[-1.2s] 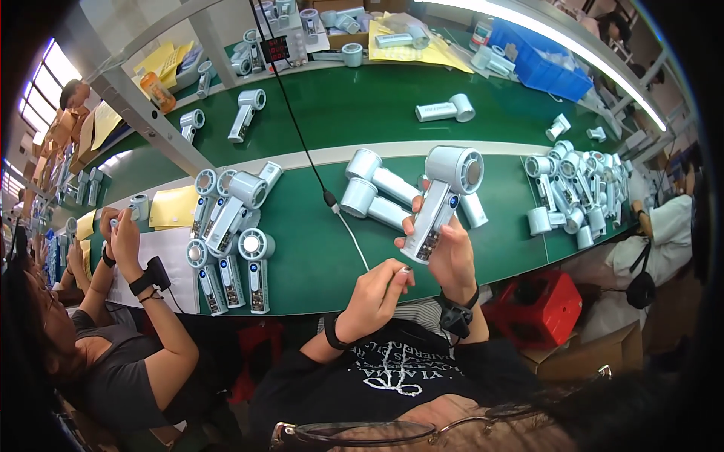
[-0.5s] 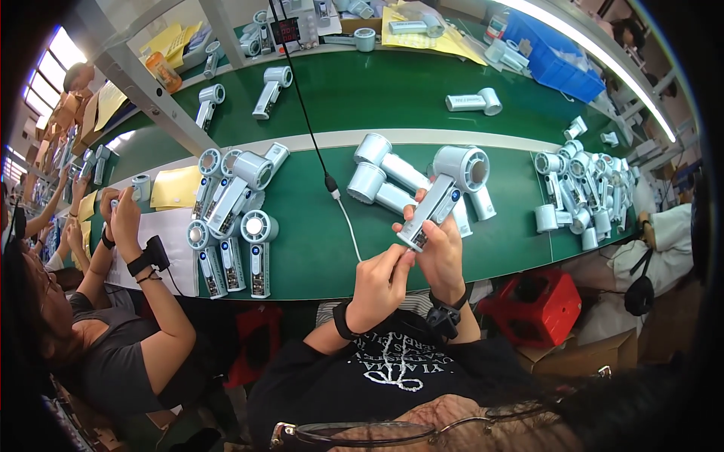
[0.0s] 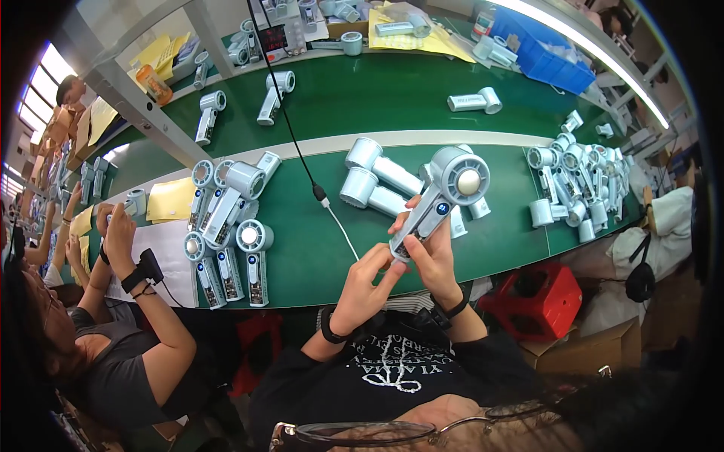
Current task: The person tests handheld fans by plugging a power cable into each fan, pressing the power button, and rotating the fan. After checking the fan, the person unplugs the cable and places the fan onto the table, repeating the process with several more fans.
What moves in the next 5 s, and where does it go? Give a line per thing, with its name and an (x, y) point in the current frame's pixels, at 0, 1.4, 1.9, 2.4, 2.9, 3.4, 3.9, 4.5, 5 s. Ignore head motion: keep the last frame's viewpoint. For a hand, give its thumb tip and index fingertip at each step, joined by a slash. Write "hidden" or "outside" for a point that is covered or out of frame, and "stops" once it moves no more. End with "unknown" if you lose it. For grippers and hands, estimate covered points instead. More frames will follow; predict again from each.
light blue handheld fan: (439, 201) (444, 272) (593, 253) (439, 70) stops
light blue handheld fan: (274, 96) (274, 96) (274, 96) (274, 96) (348, 71) (302, 41) (410, 180) (391, 193) (406, 193)
black and white power cable: (325, 202) (322, 203) (310, 200) (311, 198) (310, 198) (307, 201) (332, 196) stops
left hand: (401, 260)/(398, 266) (341, 269)/(349, 288) (325, 252)/(335, 269) (331, 255)/(343, 265) (319, 251)/(330, 263) (328, 256)/(340, 264) (393, 254)/(397, 261) (380, 249)/(384, 257) (378, 255)/(377, 262)
right hand: (406, 238)/(421, 194) (460, 288)/(518, 233) (630, 314)/(634, 243) (438, 82)/(462, 75) (346, 93)/(367, 85) (357, 107)/(361, 99) (399, 211)/(391, 175) (396, 208)/(387, 184) (384, 224)/(401, 182)

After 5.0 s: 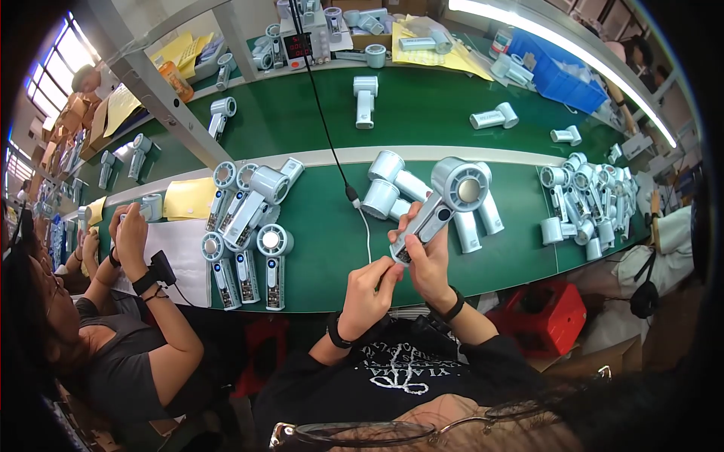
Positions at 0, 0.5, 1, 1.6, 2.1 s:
light blue handheld fan: (439, 208) (324, 183) (348, 195) (407, 223) (584, 266)
light blue handheld fan: (364, 101) (364, 101) (400, 115) (415, 151) (415, 151)
black and white power cable: (355, 202) (350, 200) (350, 247) (341, 210) (346, 209)
left hand: (397, 266)/(396, 273) (323, 248)/(336, 254) (327, 256)/(341, 266) (361, 279)/(369, 292) (375, 285)/(374, 299)
right hand: (406, 237)/(424, 197) (372, 142)/(370, 121) (413, 143)/(407, 131) (442, 215)/(442, 147) (595, 268)/(587, 202)

